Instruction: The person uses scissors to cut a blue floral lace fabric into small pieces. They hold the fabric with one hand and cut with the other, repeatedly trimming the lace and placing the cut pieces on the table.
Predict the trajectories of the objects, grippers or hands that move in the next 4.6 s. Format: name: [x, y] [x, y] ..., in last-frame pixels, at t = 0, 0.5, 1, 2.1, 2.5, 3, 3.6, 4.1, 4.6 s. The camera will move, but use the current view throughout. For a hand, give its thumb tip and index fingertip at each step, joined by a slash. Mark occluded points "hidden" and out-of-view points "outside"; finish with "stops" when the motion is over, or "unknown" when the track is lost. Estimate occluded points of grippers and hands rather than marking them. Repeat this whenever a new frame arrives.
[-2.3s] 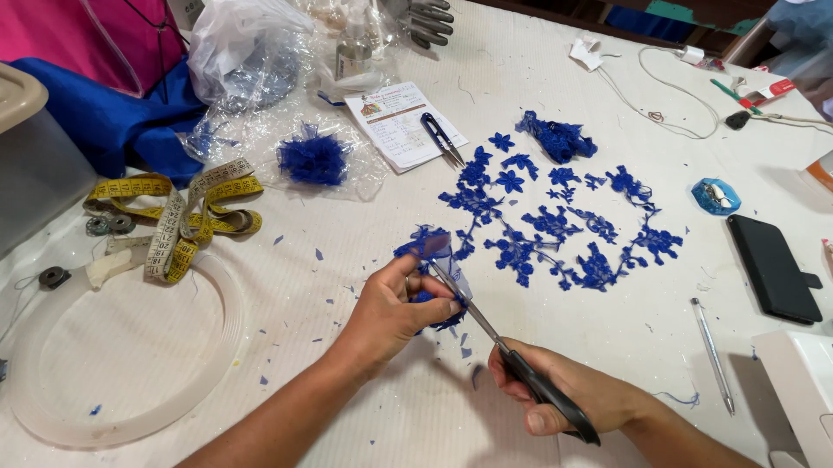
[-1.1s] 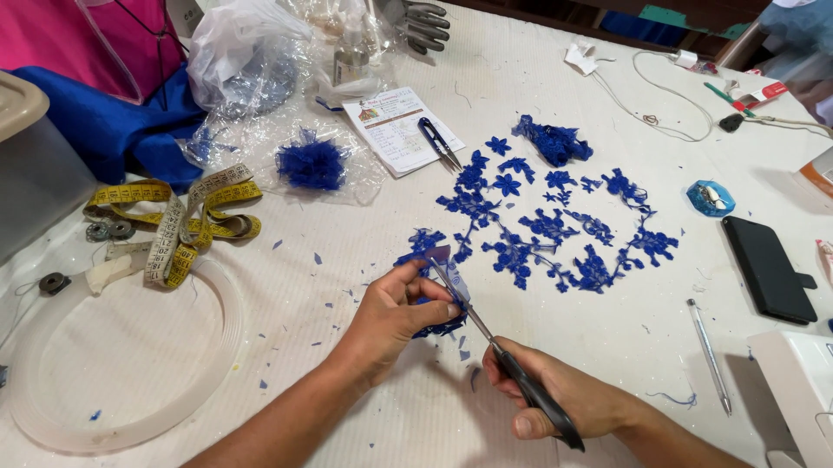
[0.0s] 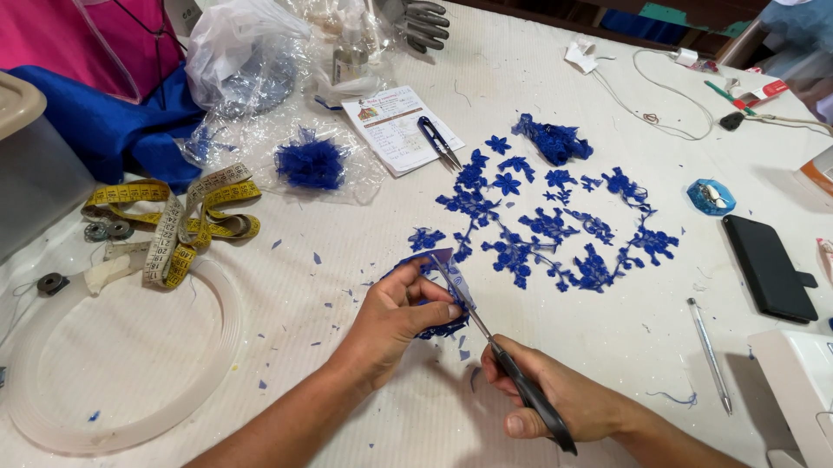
large black-handled scissors: [500, 355] [500, 355] [501, 354] [508, 355] [514, 360] [514, 363] stops
left hand: [459, 311]/[452, 276] [459, 310]/[450, 263] [456, 310]/[449, 262] [447, 300]/[437, 247] [447, 320]/[451, 258] [442, 324]/[450, 267] [440, 322]/[449, 273] [441, 323]/[448, 278] [438, 323]/[444, 280]
right hand: [506, 422]/[490, 387] [505, 421]/[489, 387] [506, 420]/[489, 387] [523, 416]/[493, 386] [546, 414]/[505, 392] [543, 421]/[507, 396] [543, 428]/[506, 396] stops

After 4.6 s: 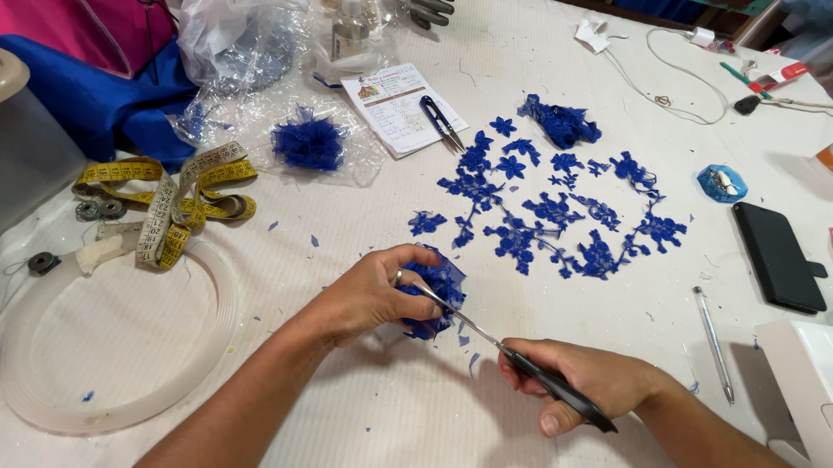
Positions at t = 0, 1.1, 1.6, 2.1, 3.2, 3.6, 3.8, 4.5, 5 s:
large black-handled scissors: [513, 355] [515, 353] [531, 339] [550, 333] [549, 331] [529, 343] [539, 339] [544, 331] [540, 328]
blue floral lace piece with sheer mesh: [435, 290] [432, 296] [426, 293] [426, 273] [441, 270] [441, 293] [440, 295] [408, 261] [408, 262]
left hand: [438, 309]/[445, 266] [437, 304]/[444, 269] [433, 278]/[430, 254] [443, 285]/[440, 266] [459, 303]/[456, 282] [467, 308]/[460, 306] [469, 311]/[460, 304] [439, 262]/[435, 266] [441, 268]/[438, 270]
right hand: [542, 422]/[503, 386] [542, 415]/[502, 383] [566, 380]/[521, 372] [604, 372]/[543, 369] [600, 376]/[533, 359] [566, 411]/[515, 373] [584, 406]/[525, 371] [529, 397]/[548, 335] [524, 396]/[544, 339]

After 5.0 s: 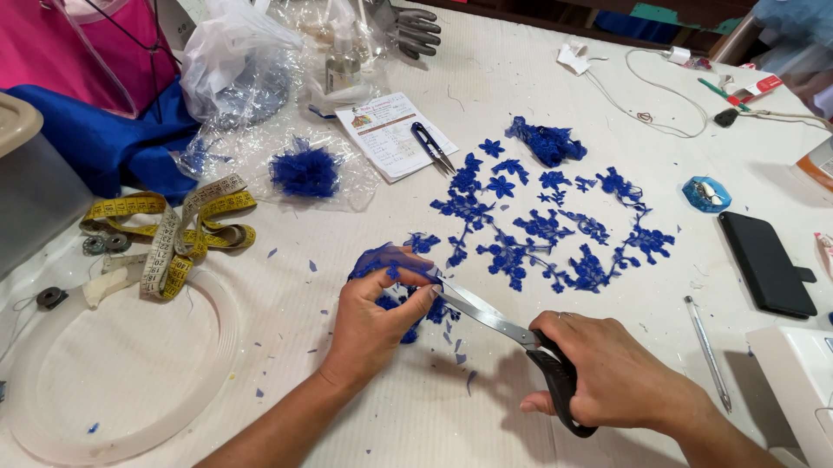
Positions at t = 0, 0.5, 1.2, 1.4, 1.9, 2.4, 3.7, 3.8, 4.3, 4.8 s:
left hand: [433, 287]/[429, 289] [432, 288]/[429, 292] [432, 293]/[433, 294] [433, 294]/[434, 300] [434, 290]/[431, 296] [434, 292]/[433, 297] [437, 291]/[433, 298] [438, 292]/[433, 298] [438, 290]/[433, 296] [433, 292]/[427, 241]

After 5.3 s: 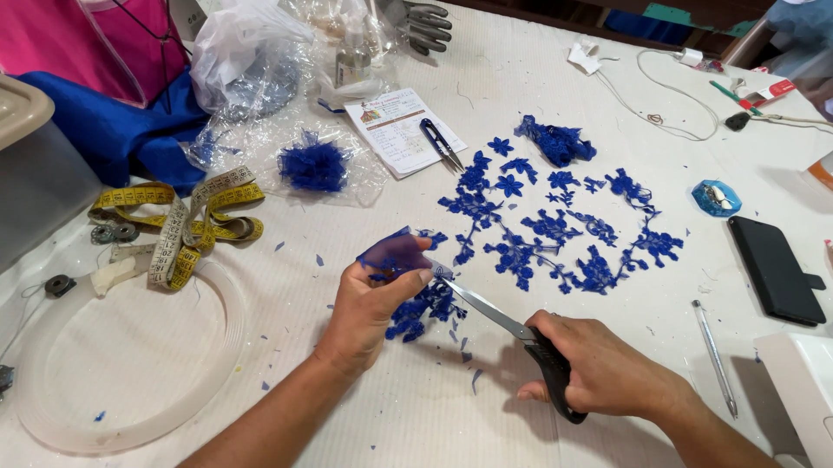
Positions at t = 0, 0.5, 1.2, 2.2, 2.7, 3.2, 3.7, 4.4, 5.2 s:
large black-handled scissors: [531, 337] [530, 339] [530, 338] [530, 350] [523, 350] [531, 337] [523, 359] [504, 363] [493, 363]
left hand: [428, 272]/[426, 245] [432, 274]/[425, 258] [433, 276]/[424, 260] [427, 271]/[413, 262] [426, 270]/[414, 260] [426, 272]/[413, 261] [421, 268]/[404, 254] [422, 268]/[408, 255] [436, 278]/[422, 261]
right hand: [517, 404]/[532, 351] [517, 406]/[532, 353] [517, 405]/[531, 354] [548, 423]/[528, 383] [551, 417]/[521, 388] [552, 396]/[520, 371] [541, 424]/[509, 402] [512, 423]/[491, 401] [490, 418]/[481, 400]

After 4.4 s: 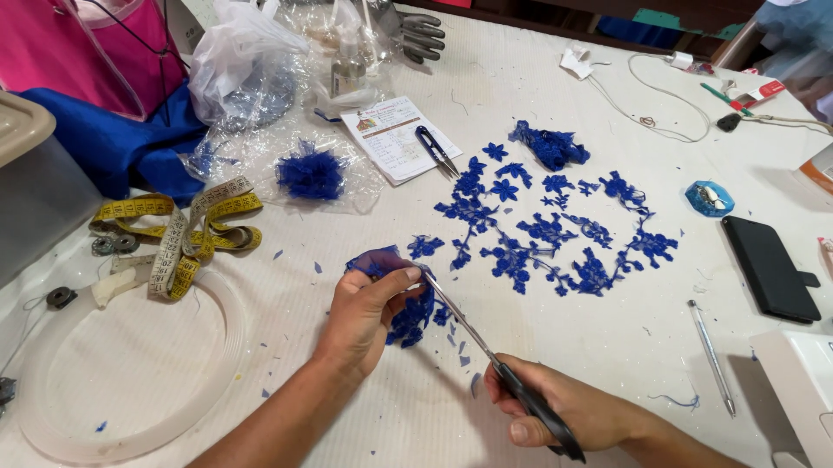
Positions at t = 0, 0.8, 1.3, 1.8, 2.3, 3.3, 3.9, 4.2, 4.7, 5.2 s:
blue floral lace piece with sheer mesh: [409, 304] [419, 310] [429, 307] [417, 315] [418, 323] [423, 325] [431, 327] [435, 332] stops
left hand: [418, 273]/[404, 261] [431, 283]/[418, 266] [439, 277]/[403, 345] [417, 293]/[430, 278] [424, 310]/[421, 306] [440, 295]/[441, 299] [448, 301]/[451, 306] [455, 306]/[455, 312] stops
right hand: [508, 425]/[488, 403] [486, 420]/[478, 403] [506, 410]/[487, 392] [516, 425]/[494, 401] [518, 430]/[497, 404] [512, 430]/[486, 400] [495, 433]/[482, 396] [488, 429]/[480, 397] [485, 432]/[478, 397] [482, 433]/[478, 397]

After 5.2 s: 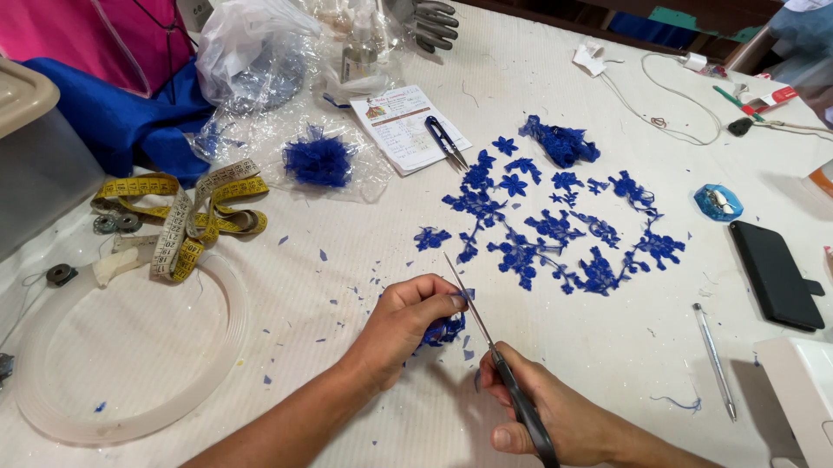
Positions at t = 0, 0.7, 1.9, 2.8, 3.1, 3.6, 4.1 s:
large black-handled scissors: [498, 359] [499, 359] [501, 370] [502, 377] [503, 377] [516, 366] [555, 276]
blue floral lace piece with sheer mesh: [442, 329] [435, 331] [409, 341] [404, 347] [405, 346] [403, 346] [417, 331]
left hand: [463, 299]/[460, 307] [460, 306]/[461, 308] [449, 328]/[444, 327] [443, 337]/[441, 337] [443, 338]/[440, 339] [437, 336]/[432, 336] [475, 333]/[479, 331]
right hand: [489, 429]/[482, 393] [499, 425]/[484, 395] [518, 444]/[495, 407] [530, 450]/[501, 414] [529, 449]/[501, 414] [541, 435]/[506, 400] [524, 346]/[518, 299]

